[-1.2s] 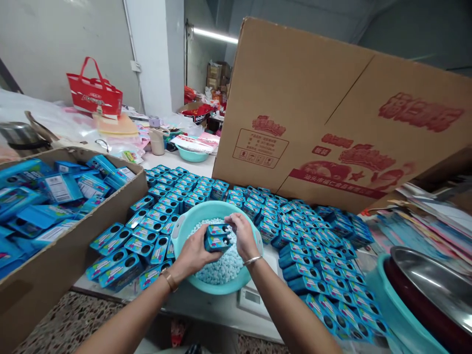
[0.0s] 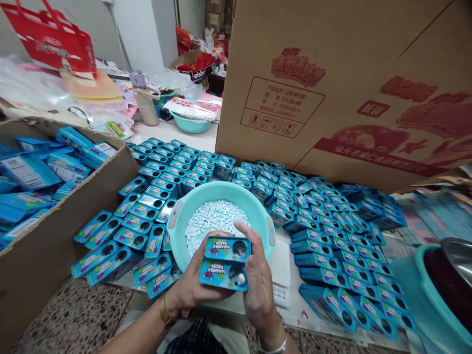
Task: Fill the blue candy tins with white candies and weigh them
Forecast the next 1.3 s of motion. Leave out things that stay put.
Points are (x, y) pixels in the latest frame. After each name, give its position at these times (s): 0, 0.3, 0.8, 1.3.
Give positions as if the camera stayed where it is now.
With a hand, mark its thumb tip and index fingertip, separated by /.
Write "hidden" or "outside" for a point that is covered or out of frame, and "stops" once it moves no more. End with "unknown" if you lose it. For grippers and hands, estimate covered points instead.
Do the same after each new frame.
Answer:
pair of blue candy tins: (225, 263) (217, 244) (210, 270) (195, 289)
left hand: (231, 293)/(225, 237) (223, 268)/(209, 225) (224, 272)/(223, 230) (203, 294)/(213, 246)
right hand: (256, 253)/(247, 225) (257, 251)/(258, 221) (204, 284)/(192, 248) (214, 290)/(196, 267)

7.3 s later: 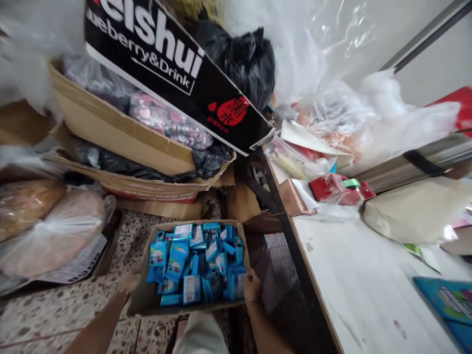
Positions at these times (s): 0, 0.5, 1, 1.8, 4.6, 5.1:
cardboard box of blue tins: (193, 265) (244, 334) hidden hidden hidden hidden
cluster of blue candy tins: hidden outside outside outside (451, 326) (451, 326)

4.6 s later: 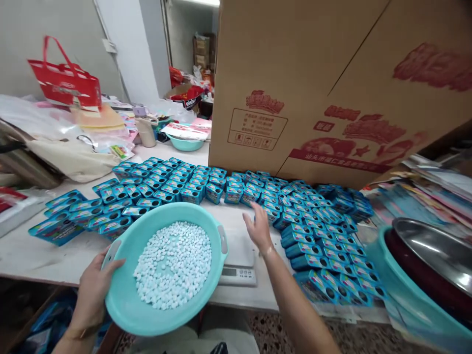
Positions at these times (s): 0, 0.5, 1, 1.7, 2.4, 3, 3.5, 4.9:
teal basin of white candies: (168, 267) (167, 261) (166, 254) stops
bunch of blue candy tins: hidden hidden (233, 190) (234, 196) (236, 209) (235, 209) (240, 212) hidden
bunch of blue candy tins: hidden hidden (216, 185) (213, 191) (214, 201) (219, 207) (220, 207) hidden
right hand: (244, 216)/(249, 204) (230, 201)/(234, 183) (231, 198)/(229, 172) (224, 180)/(227, 181) (228, 201)/(227, 189) (238, 229)/(233, 203) (241, 228)/(235, 199) (234, 271)/(232, 252)

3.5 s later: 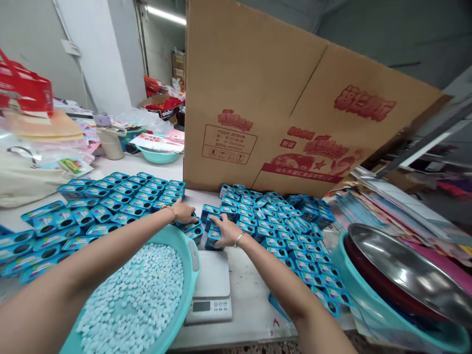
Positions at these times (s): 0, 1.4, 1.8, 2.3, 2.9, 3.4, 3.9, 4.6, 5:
white digital scale: (211, 286) (209, 286) (222, 282) (221, 286) stops
blue candy tin: hidden (215, 226) (216, 230) (218, 232) (211, 243) (216, 248) (218, 252) (223, 258) (225, 259)
left hand: (200, 220)/(194, 215) (216, 228)/(213, 222) (216, 233)/(213, 227) (216, 235)/(212, 226) (209, 250)/(208, 237) (213, 255)/(213, 241) (213, 259)/(214, 243) (221, 263)/(220, 249) (222, 266)/(222, 253)
right hand: (216, 250)/(210, 217) (207, 304)/(205, 280) (241, 312)/(236, 296) (238, 333)/(234, 310) (225, 325)/(227, 302) (231, 322)/(229, 301) (272, 306)/(269, 290) (257, 283)/(261, 263) (268, 301)/(267, 288)

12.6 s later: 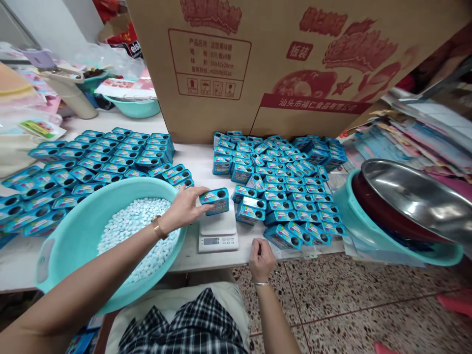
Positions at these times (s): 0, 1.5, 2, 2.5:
blue candy tin: (214, 202) (219, 209) (213, 209) (128, 222)
left hand: (215, 205)/(212, 193) (98, 262)/(83, 239) (104, 255)/(96, 236) (113, 225)/(110, 204)
right hand: (256, 243)/(253, 242) (126, 266)/(135, 252) (217, 212)/(215, 197) (154, 209)/(147, 206)

